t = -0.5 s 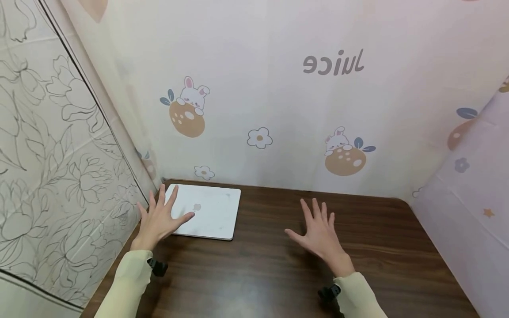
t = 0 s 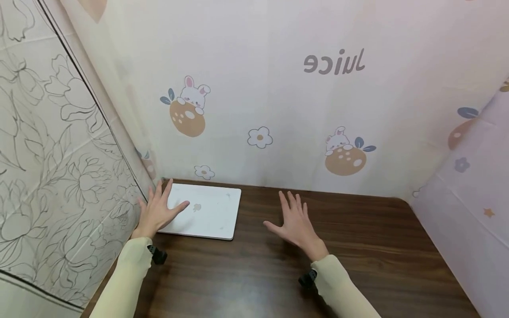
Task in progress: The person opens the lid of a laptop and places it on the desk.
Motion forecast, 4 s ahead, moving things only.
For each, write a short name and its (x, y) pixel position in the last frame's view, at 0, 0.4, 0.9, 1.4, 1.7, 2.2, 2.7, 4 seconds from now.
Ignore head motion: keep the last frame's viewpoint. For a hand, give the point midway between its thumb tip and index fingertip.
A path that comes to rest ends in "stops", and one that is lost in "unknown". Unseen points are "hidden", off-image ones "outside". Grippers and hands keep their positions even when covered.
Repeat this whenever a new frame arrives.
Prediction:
right hand: (280, 208) (266, 206) (252, 205) (241, 208) (239, 210) (235, 211) (233, 214) unknown

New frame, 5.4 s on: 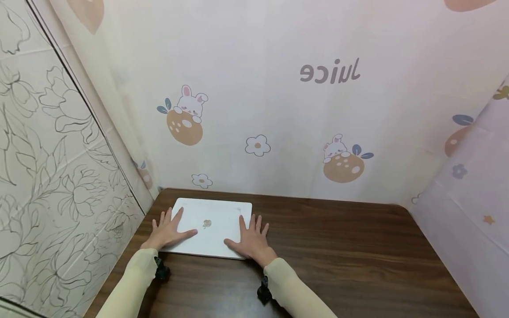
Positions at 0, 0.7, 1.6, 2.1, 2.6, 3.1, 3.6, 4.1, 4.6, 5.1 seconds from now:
silver Apple laptop: (207, 226) (209, 227) (215, 230) (219, 232) (223, 233) (227, 235) (229, 237) (232, 238) (236, 240) (239, 243)

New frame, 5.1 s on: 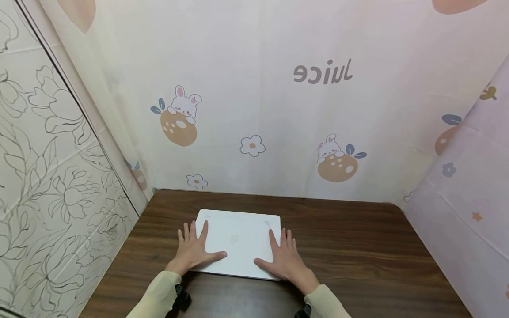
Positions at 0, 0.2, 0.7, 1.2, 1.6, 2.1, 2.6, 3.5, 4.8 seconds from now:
silver Apple laptop: (235, 243) (236, 244) (240, 244) (243, 246) (245, 247) (245, 247) (247, 247) (254, 249) (265, 250)
left hand: (222, 238) (223, 239) (226, 240) (230, 242) (230, 242) (225, 242) (228, 243) (236, 245) (245, 247)

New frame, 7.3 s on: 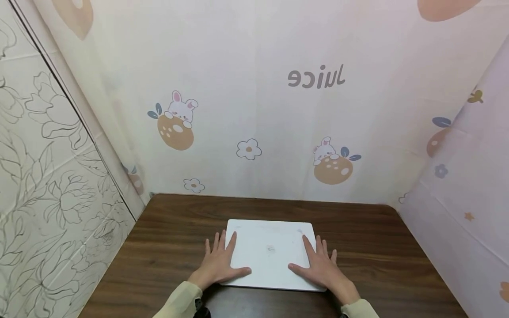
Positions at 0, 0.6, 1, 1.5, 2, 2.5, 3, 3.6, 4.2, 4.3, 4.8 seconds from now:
left hand: (250, 251) (238, 258) (240, 263) (238, 265) unknown

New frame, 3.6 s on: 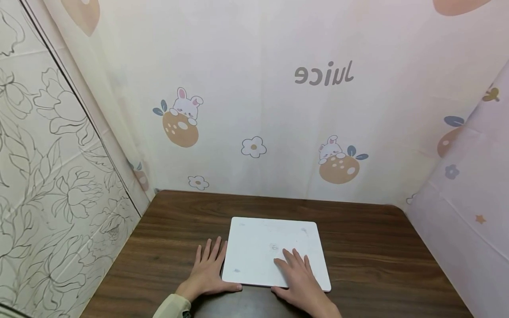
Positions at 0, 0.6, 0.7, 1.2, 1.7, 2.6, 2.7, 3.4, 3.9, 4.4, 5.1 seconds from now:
right hand: (280, 276) (283, 278) (282, 278) (280, 282) (281, 285) (280, 283) (280, 282) (282, 278) (284, 275) (284, 273) (284, 263)

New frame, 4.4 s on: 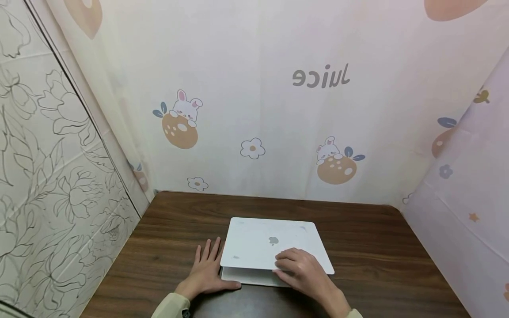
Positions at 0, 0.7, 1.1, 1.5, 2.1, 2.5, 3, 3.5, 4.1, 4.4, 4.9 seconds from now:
right hand: (283, 271) (283, 261) (282, 256) (282, 252) (282, 247) (283, 244) (283, 241) (283, 238) (284, 235) (283, 232) (284, 228)

